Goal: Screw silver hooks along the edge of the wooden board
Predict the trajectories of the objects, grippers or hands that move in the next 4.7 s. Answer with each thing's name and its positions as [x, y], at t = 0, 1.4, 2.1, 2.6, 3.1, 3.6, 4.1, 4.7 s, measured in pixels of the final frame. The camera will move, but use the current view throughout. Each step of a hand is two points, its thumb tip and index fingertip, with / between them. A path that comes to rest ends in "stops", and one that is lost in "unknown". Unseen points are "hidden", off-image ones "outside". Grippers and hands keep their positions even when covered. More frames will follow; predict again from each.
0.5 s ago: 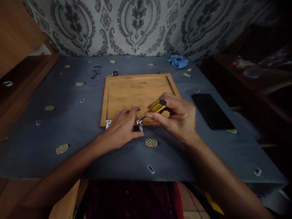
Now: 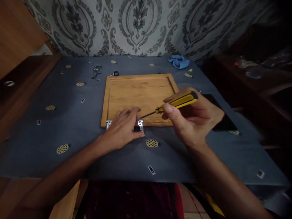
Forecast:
yellow and black screwdriver: [172, 105] [155, 110] [154, 110] [155, 110] [154, 110] [154, 111] [155, 111] [164, 106]
right hand: [158, 104]/[162, 113] [143, 117]/[150, 116] [142, 114]/[150, 115] [141, 115]/[153, 116] [141, 115]/[152, 116] [141, 116]/[152, 118] [141, 115]/[153, 117] [149, 110]/[158, 113]

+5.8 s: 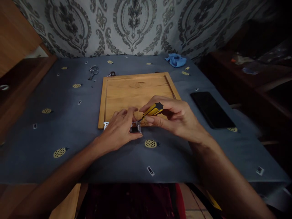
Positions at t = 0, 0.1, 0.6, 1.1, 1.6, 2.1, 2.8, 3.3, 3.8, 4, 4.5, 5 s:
yellow and black screwdriver: [151, 111] [152, 111] [152, 110] [151, 111] [161, 111] [156, 108] [152, 110] [164, 106] [154, 108] stops
left hand: [140, 133]/[139, 112] [140, 133]/[139, 111] [140, 133]/[139, 111] [140, 133]/[138, 111] [140, 133]/[139, 113] [140, 133]/[139, 115] [140, 132]/[139, 114] [140, 134]/[139, 113] [140, 133]/[139, 114] [140, 133]/[140, 114] [128, 117]/[130, 109] [119, 110]/[122, 105]
right hand: [143, 119]/[144, 119] [144, 118]/[146, 118] [139, 115]/[148, 118] [138, 116]/[148, 117] [145, 113]/[153, 117] [144, 110]/[153, 116] [140, 112]/[150, 117] [148, 108]/[157, 114] [143, 108]/[151, 116] [143, 109]/[153, 117] [142, 110]/[152, 119] [143, 109]/[154, 118]

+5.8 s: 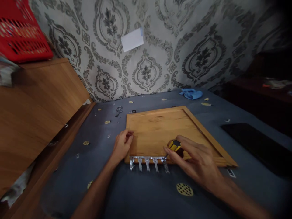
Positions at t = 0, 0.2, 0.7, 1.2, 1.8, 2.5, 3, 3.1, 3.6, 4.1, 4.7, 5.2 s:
yellow and black screwdriver: [172, 147] [172, 148] [173, 147] [173, 147] [173, 146] [174, 147] [174, 145] [174, 147] [175, 144] stops
small silver screw: hidden hidden hidden hidden hidden [117, 126] [121, 124] [124, 125] [147, 141] [158, 153] hidden hidden
left hand: [131, 136]/[134, 134] [124, 128]/[122, 126] [119, 124]/[116, 120] [120, 125]/[118, 122] [119, 125]/[117, 122] [118, 124]/[116, 122] [122, 123]/[120, 123] [124, 126]/[124, 125] [148, 142]/[145, 141] [158, 154]/[158, 154] [165, 158]/[168, 160] [168, 159]/[166, 164]
right hand: [166, 146]/[178, 158] [169, 146]/[177, 156] [168, 145]/[178, 156] [168, 145]/[177, 155] [169, 145]/[177, 156] [168, 144]/[179, 156] [166, 145]/[175, 153] [166, 144]/[172, 152] [166, 144]/[176, 152] [166, 143]/[178, 152] [170, 143]/[182, 153] [170, 145]/[176, 150]

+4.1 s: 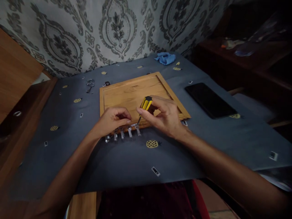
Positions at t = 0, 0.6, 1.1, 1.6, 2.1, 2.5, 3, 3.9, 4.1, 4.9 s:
left hand: [131, 121]/[130, 121] [137, 123]/[140, 125] [140, 123]/[138, 128] [140, 123]/[131, 131] [139, 123]/[138, 127] [137, 123]/[139, 126] [138, 123]/[140, 124] [139, 137]/[137, 127] stops

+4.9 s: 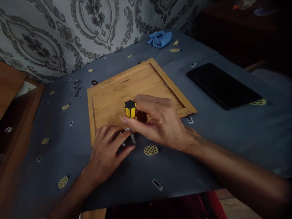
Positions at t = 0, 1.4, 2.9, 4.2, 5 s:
yellow and black screwdriver: [130, 111] [130, 113] [138, 116] [130, 119] [110, 119]
left hand: [131, 143]/[132, 133] [133, 141]/[126, 125] [134, 142]/[124, 121] [135, 142]/[125, 121] [135, 142]/[125, 123]
right hand: [121, 116]/[136, 123] [119, 118]/[132, 124] [125, 117]/[138, 127] [116, 127]/[126, 124] [99, 131]/[113, 122]

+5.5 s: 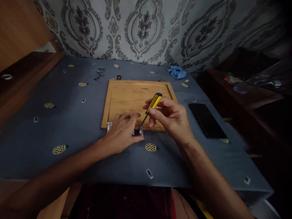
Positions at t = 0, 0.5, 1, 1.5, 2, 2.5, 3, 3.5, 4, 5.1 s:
yellow and black screwdriver: [153, 106] [154, 108] [151, 108] [160, 106] [156, 108] [153, 108] [154, 110] [162, 106] [158, 108] [154, 111]
right hand: [146, 110]/[147, 106] [150, 110]/[146, 102] [144, 113]/[142, 106] [154, 104]/[154, 104] [148, 108]/[150, 107] [148, 109]/[145, 103] [145, 113]/[153, 114] [155, 104]/[155, 104] [151, 107]/[150, 107] [147, 114]/[148, 112]

